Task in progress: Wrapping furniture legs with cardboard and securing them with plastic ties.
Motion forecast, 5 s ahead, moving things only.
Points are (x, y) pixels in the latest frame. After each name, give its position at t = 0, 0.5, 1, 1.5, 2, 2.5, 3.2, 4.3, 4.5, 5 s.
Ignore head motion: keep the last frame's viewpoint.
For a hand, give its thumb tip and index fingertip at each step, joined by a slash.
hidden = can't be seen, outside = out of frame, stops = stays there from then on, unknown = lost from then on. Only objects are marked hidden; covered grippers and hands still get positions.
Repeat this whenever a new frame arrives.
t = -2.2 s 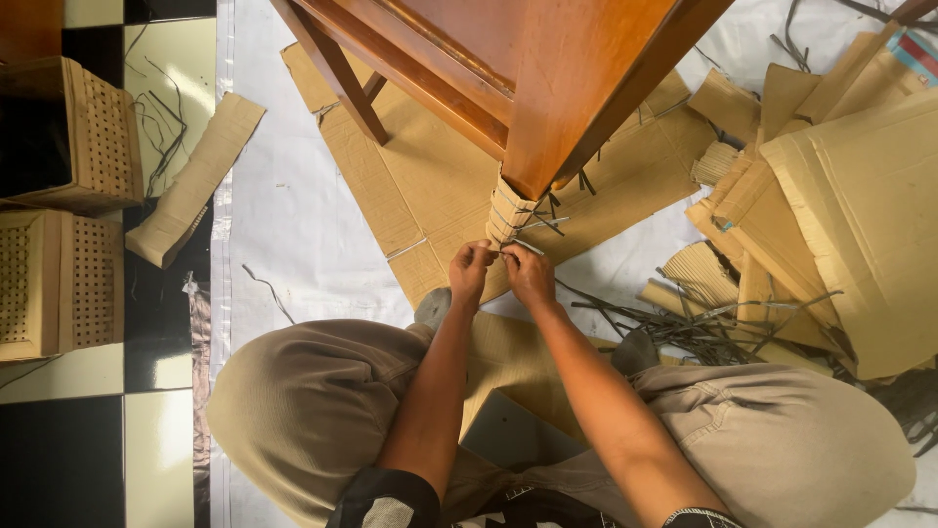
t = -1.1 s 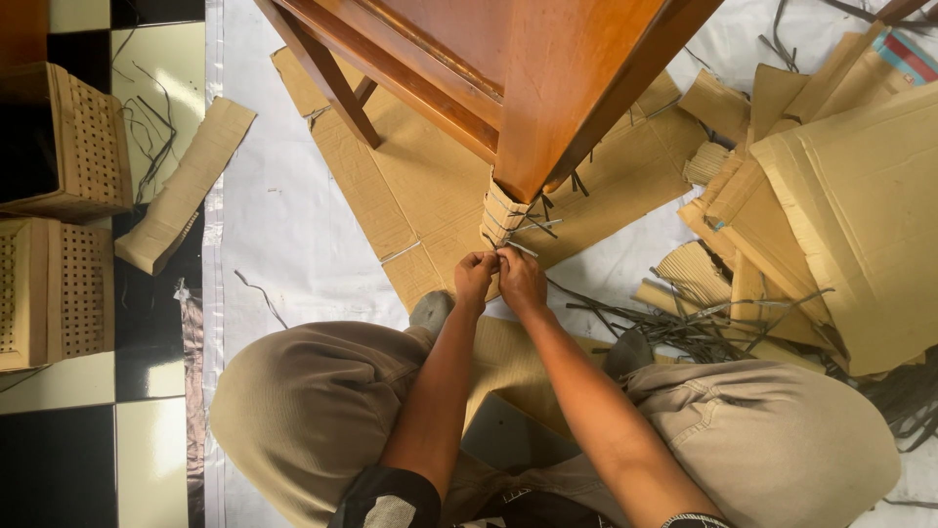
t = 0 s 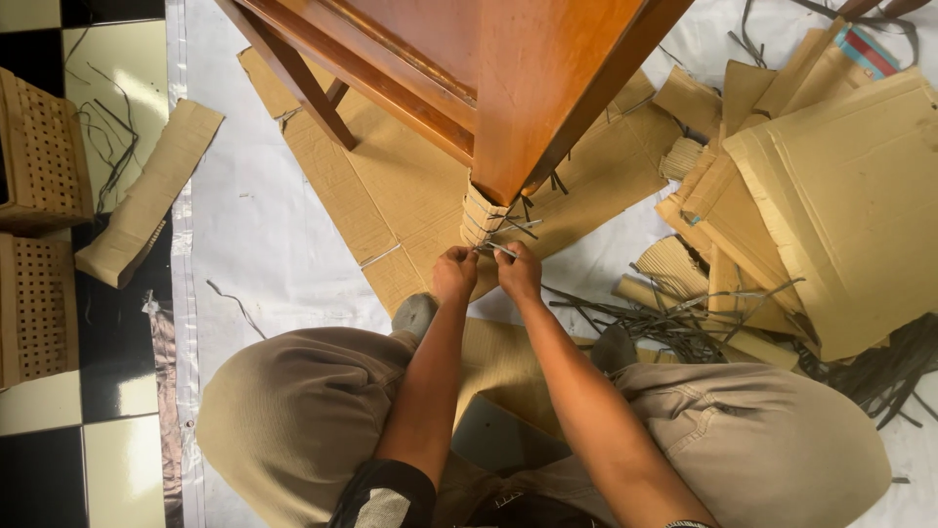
varnished wooden chair: (476, 70) (476, 70) (476, 70) (476, 70) (469, 30) (461, 6) outside (463, 3) (475, 7) (480, 34)
large flat cardboard sheet with ties: (444, 180) (444, 180) (444, 180) (444, 180) (444, 180) (444, 180) (429, 143) (454, 168) (464, 170) (440, 182)
black plastic tie: (485, 246) (488, 247) (487, 245) (478, 253) (478, 253) (460, 233) (480, 177) hidden hidden hidden
left hand: (474, 254)/(472, 255) (478, 254)/(474, 254) (470, 263)/(467, 257) (420, 184)/(418, 175) (288, 72)/(271, 61) outside outside (411, 149)/(360, 118) (432, 169)/(388, 127) (559, 215)/(574, 163)
right hand: (497, 251)/(500, 251) (490, 255)/(492, 259) (525, 225)/(523, 226) (556, 170)/(558, 151) (489, 174)/(569, 130) (480, 156)/(566, 117) (533, 55)/outside (577, 40)/(631, 22) (581, 39)/(627, 15) (677, 5)/outside

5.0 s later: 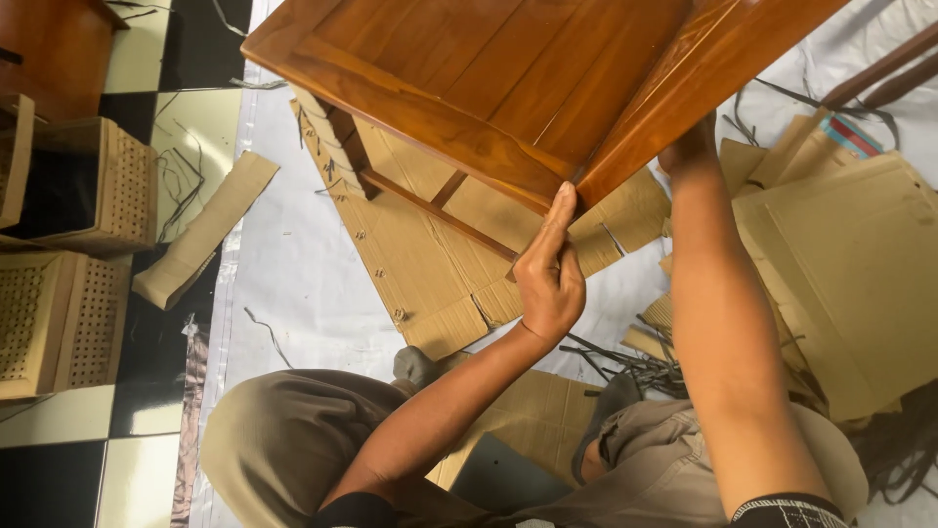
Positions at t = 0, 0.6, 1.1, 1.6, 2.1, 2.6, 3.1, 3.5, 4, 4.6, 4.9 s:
varnished wooden chair: (506, 88) (461, 92) stops
curled corrugated cardboard piece: (674, 316) (674, 316) (674, 316) (674, 316) (675, 314) (681, 329) (649, 308) (622, 299) (622, 307) (646, 290) (625, 250)
narrow folded cardboard strip: (707, 370) (707, 370) (707, 370) (707, 370) (707, 370) (707, 370) (646, 354) (587, 334) (576, 358) (578, 352) (601, 335)
left hand: (563, 232)/(575, 187) (561, 283)/(575, 250) (557, 330)/(570, 324) (559, 341)/(570, 339) (545, 342)/(557, 342) (564, 328)/(578, 325) (604, 312)/(607, 321) (602, 310)/(614, 306) (610, 329)/(600, 301) (594, 329)/(597, 311) (578, 293)/(578, 276)
right hand: (672, 73)/(684, 48) (598, 230)/(582, 227) (596, 335)/(595, 327) (633, 333)/(634, 323) (673, 319)/(688, 308) (696, 318)/(708, 311) (672, 285)/(670, 281) (650, 282)/(639, 277) (644, 302)/(654, 317) (669, 307)/(650, 309) (614, 282)/(630, 261)

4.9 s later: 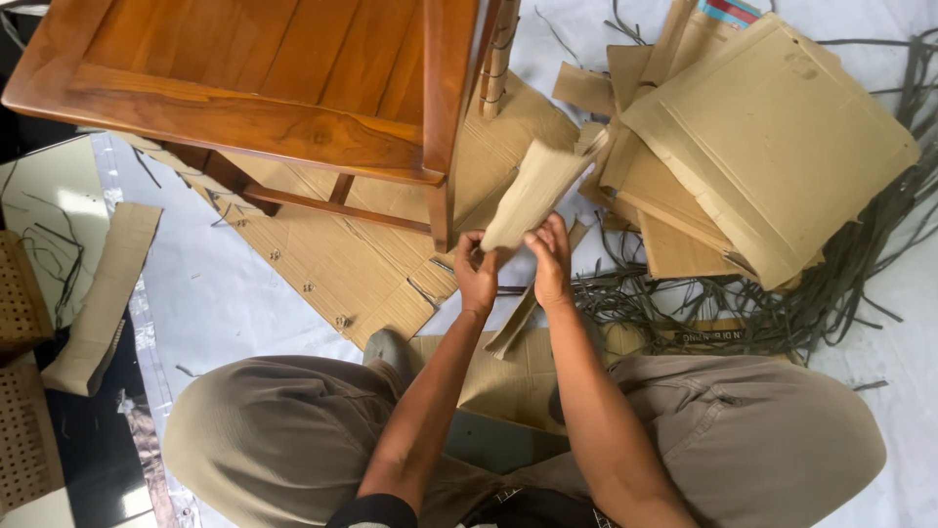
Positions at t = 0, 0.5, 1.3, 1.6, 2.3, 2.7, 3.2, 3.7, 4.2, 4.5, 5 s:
curled corrugated cardboard piece: (533, 195) (443, 212) (437, 211) (435, 211) (445, 202) stops
narrow folded cardboard strip: (532, 296) (532, 296) (532, 296) (532, 296) (532, 296) (532, 271) (535, 217) (524, 209) stops
long black plastic tie: hidden hidden hidden hidden (510, 286) (510, 286) (510, 286) (537, 286) (523, 260) (512, 238) (513, 257)
left hand: (497, 254)/(492, 236) (441, 250)/(432, 240) (451, 232)/(425, 208) (442, 225)/(432, 201) (474, 226)/(416, 196) (474, 267)/(471, 264) (492, 275)/(492, 268) (495, 280)/(487, 262) (530, 264)/(532, 271) (518, 239)/(522, 251) (473, 231)/(479, 237)
right hand: (523, 234)/(534, 207) (451, 234)/(467, 200) (428, 232)/(451, 207) (427, 229)/(448, 208) (533, 271)/(532, 267) (523, 295)/(523, 292) (535, 266)/(538, 240) (570, 299)/(579, 290) (526, 240)/(520, 238) (538, 233)/(530, 229) (552, 258)/(551, 270)

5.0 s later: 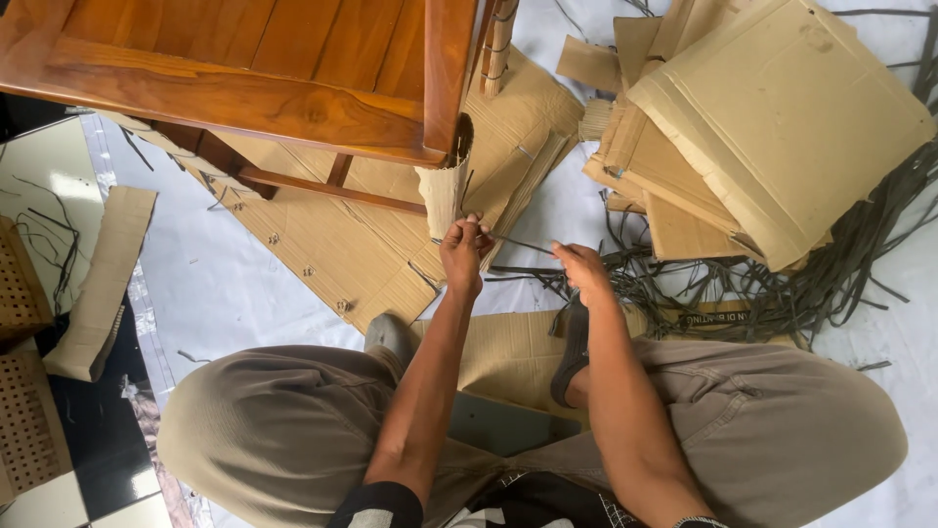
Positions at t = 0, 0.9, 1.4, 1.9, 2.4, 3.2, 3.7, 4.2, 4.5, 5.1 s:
long black plastic tie: (513, 242) (506, 212) (462, 186) (391, 180) (417, 184) (438, 207) (441, 208) (437, 208) (438, 199) (427, 176)
left hand: (471, 216)/(478, 222) (473, 207)/(422, 200) (465, 198)/(453, 183) (429, 219)/(404, 155) (410, 187)/(405, 185) (433, 212)/(431, 217) (440, 214)/(438, 220) (430, 211)/(432, 214) (440, 215)/(439, 215) (456, 211)/(439, 193)
right hand: (553, 243)/(552, 255) (532, 198)/(533, 198) (434, 210)/(445, 172) (414, 203)/(436, 165) (420, 201)/(448, 169) (445, 217)/(445, 215) (449, 225)/(443, 220) (440, 228)/(439, 223) (421, 226)/(424, 219) (385, 194)/(386, 188)

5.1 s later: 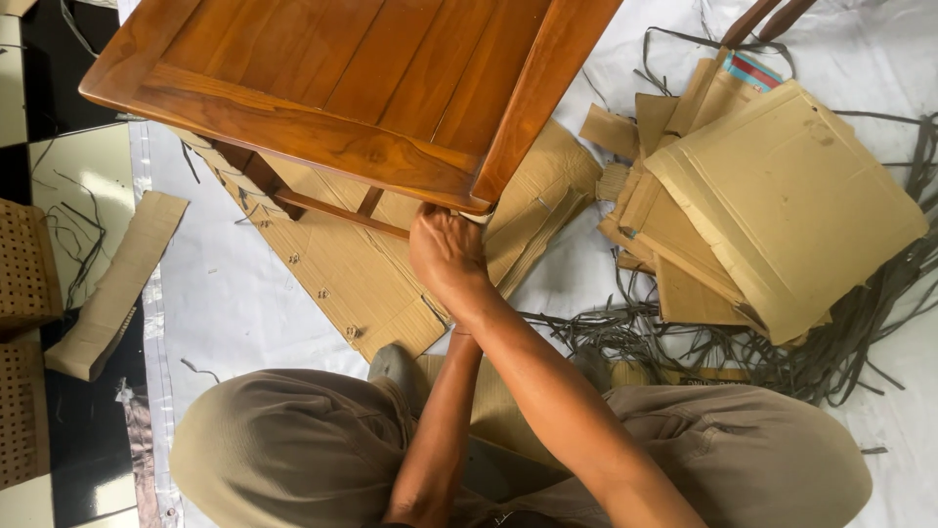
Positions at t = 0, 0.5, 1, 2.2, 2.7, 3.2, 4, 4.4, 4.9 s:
long black plastic tie: (463, 217) (478, 238) stops
left hand: (491, 252)/(477, 234) (482, 246)/(479, 246) (475, 239)/(468, 246) (486, 247)/(488, 254) (486, 242)/(490, 249) (476, 242)/(479, 247) (490, 250)/(488, 251) (483, 260)/(478, 248) (494, 265)/(491, 260)
right hand: (428, 230)/(428, 224) (514, 224)/(501, 231) (492, 187)/(487, 172) (503, 246)/(494, 247) (507, 246)/(496, 245) (492, 257)/(483, 258) (477, 239)/(480, 235) (475, 246)/(481, 245) (481, 249)/(487, 250)

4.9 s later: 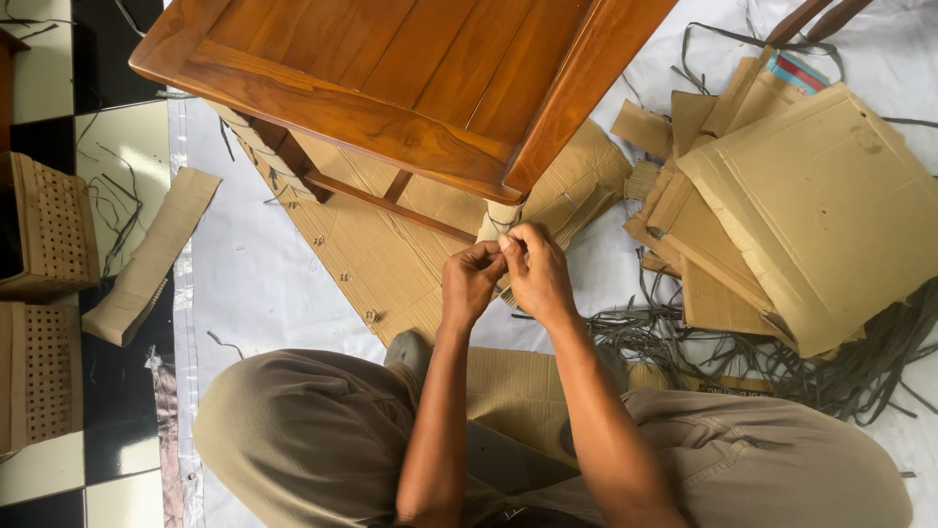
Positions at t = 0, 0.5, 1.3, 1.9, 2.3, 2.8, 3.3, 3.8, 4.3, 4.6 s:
left hand: (512, 258)/(510, 252) (505, 250)/(503, 245) (501, 247)/(495, 253) (496, 229)/(498, 233) (497, 232)/(498, 233) (505, 252)/(496, 234) (508, 248)/(501, 248) (498, 241)/(497, 251) (500, 247)/(498, 256) (506, 256)/(504, 262)
right hand: (501, 240)/(508, 241) (503, 254)/(496, 248) (510, 247)/(496, 238) (509, 239)/(508, 242) (510, 236)/(510, 232) (507, 247)/(503, 238) (509, 247)/(506, 239) (522, 225)/(532, 226) (530, 204)/(531, 209) (526, 211)/(526, 213)

